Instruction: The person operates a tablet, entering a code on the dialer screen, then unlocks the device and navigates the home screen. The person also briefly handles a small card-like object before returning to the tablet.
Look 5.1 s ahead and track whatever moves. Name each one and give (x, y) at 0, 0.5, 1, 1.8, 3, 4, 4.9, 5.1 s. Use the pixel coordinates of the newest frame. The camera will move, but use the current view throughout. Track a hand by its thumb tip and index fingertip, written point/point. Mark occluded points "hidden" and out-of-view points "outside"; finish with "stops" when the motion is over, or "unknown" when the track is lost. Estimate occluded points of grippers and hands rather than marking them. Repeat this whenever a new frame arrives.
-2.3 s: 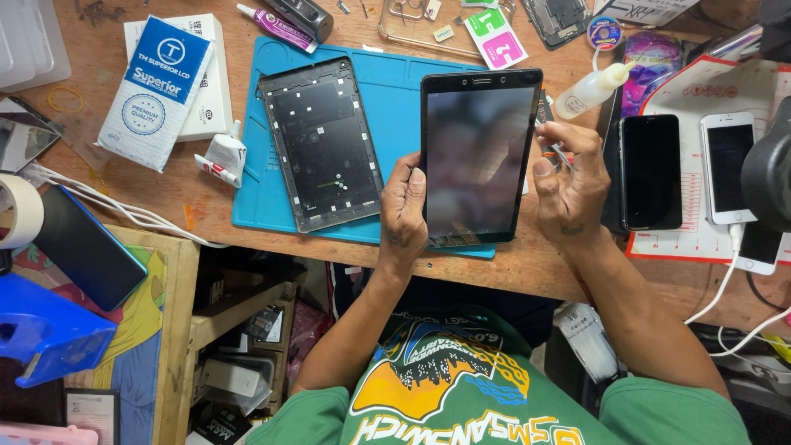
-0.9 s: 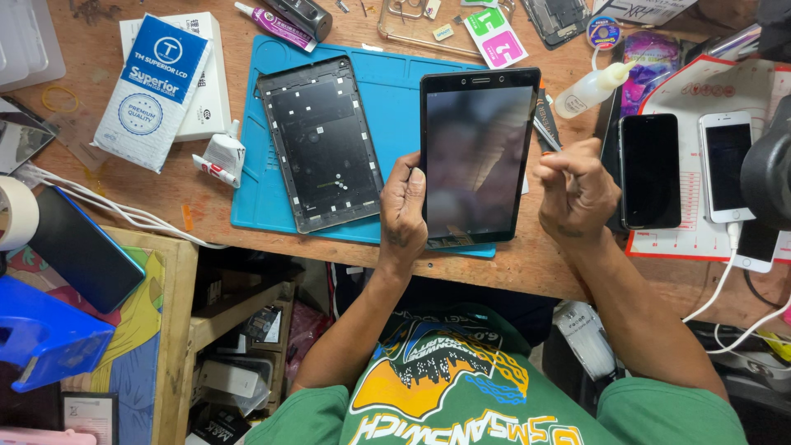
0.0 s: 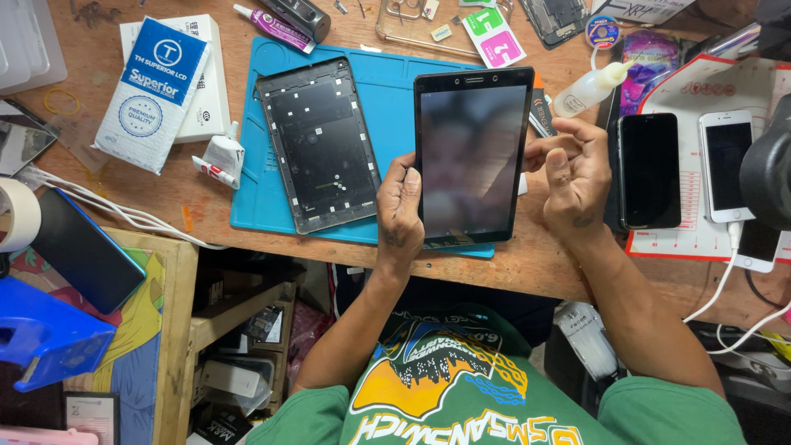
left hand: (412, 170)/(433, 156) (407, 172)/(426, 156) (405, 173)/(429, 155) (467, 257)/(454, 189) (474, 250)/(455, 192) (478, 250)/(452, 188) (453, 256)/(413, 185) (451, 260)/(411, 191)
right hand: (550, 153)/(555, 126) (540, 152)/(502, 165) (534, 162)/(513, 168) (541, 159)/(515, 163) (523, 150)/(553, 67) (552, 128)/(508, 117) (527, 135)/(507, 132) (519, 140)/(508, 146)

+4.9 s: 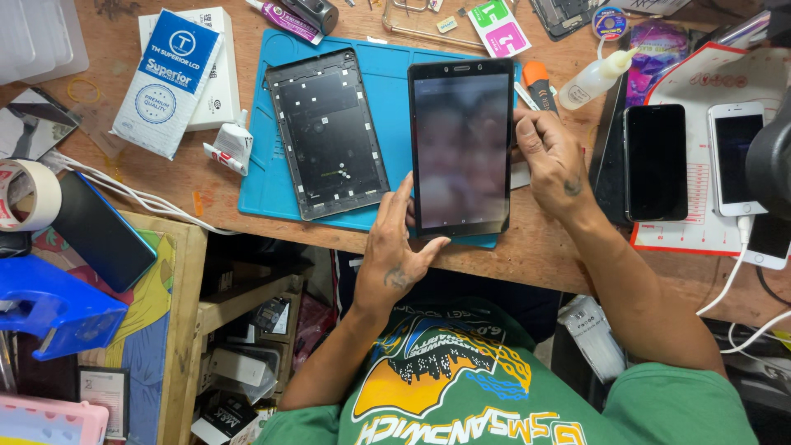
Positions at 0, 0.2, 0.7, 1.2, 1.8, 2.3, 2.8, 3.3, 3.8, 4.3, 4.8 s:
left hand: (450, 242)/(411, 171) (448, 247)/(409, 178) (439, 242)/(407, 180) (437, 244)/(408, 185) (433, 247)/(413, 212) (431, 248)/(413, 212) (432, 249)/(413, 210) (430, 247)/(417, 223) (419, 245)/(413, 230) stops
right hand: (524, 121)/(505, 120) (515, 126)/(506, 134) (495, 135)/(501, 148) (494, 138)/(501, 144) (492, 152)/(499, 111) (437, 231)/(456, 140) (454, 200)/(486, 103) (489, 170)/(480, 151) (470, 194)/(456, 166) (501, 164)/(492, 159) (505, 157)/(497, 154)

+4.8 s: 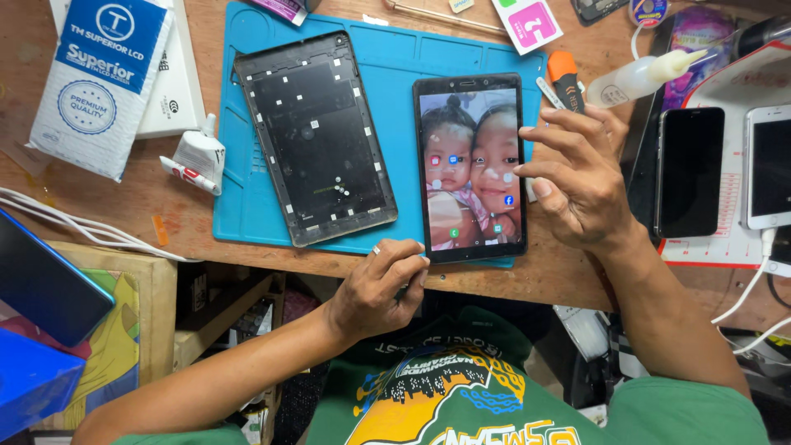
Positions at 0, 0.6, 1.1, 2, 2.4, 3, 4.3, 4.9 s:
right hand: (533, 180)/(520, 171) (522, 187)/(511, 162) (502, 213)/(476, 170) (551, 195)/(517, 140) (502, 226)/(466, 186) (521, 211)/(484, 177) (555, 163)/(523, 171) (546, 170)/(515, 172)

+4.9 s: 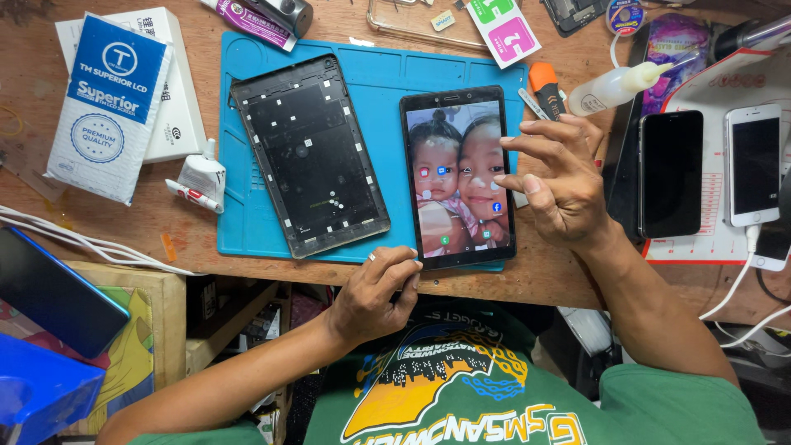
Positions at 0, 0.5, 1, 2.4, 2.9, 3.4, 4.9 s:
left hand: (416, 277)/(416, 264) (415, 277)/(415, 265) (415, 277)/(415, 265) (415, 276)/(415, 264) (415, 276)/(414, 264) (415, 276)/(416, 264) (411, 270)/(410, 242)
right hand: (528, 178)/(499, 179) (522, 193)/(491, 184) (501, 224)/(459, 188) (507, 196)/(476, 159) (510, 180)/(484, 130) (496, 194)/(475, 157) (534, 134)/(509, 121)

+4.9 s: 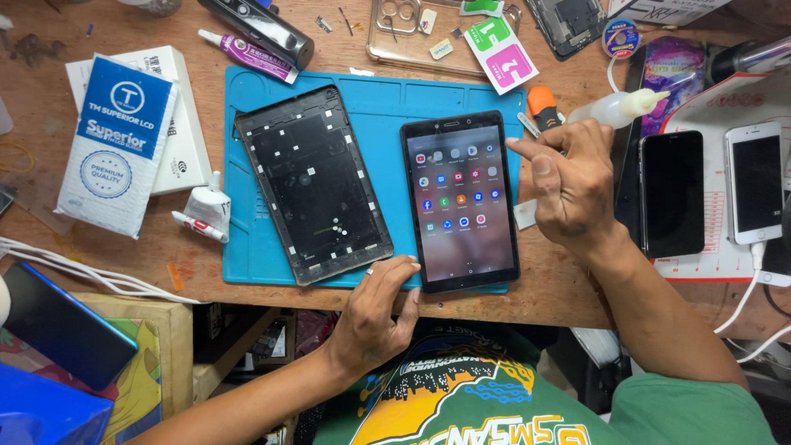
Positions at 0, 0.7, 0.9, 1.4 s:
left hand: (415, 292)/(413, 265) (415, 288)/(413, 256) (419, 289)/(411, 242) (415, 291)/(410, 242)
right hand: (537, 159)/(511, 143) (547, 162)/(530, 142) (526, 170)/(516, 145) (514, 173)/(504, 145)

